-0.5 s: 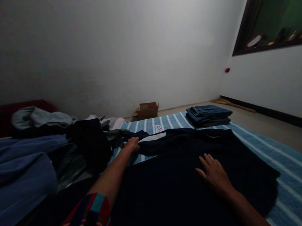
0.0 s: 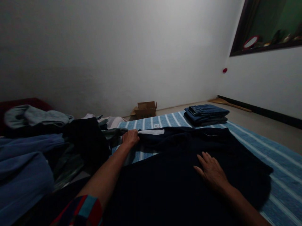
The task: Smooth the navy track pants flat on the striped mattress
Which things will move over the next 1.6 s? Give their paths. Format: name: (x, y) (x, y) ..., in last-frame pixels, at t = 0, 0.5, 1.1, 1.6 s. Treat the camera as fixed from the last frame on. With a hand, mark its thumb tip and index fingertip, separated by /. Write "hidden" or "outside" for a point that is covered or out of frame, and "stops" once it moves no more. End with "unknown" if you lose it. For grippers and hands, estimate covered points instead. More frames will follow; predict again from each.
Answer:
navy track pants: (177, 173) (176, 175) (176, 179) (179, 179)
left hand: (136, 137)/(137, 136) (135, 121)/(138, 117) (127, 174)/(132, 168) (131, 166)/(133, 166)
right hand: (196, 167)/(198, 157) (180, 161)/(180, 153) (190, 161)/(185, 158) (201, 135)/(198, 130)

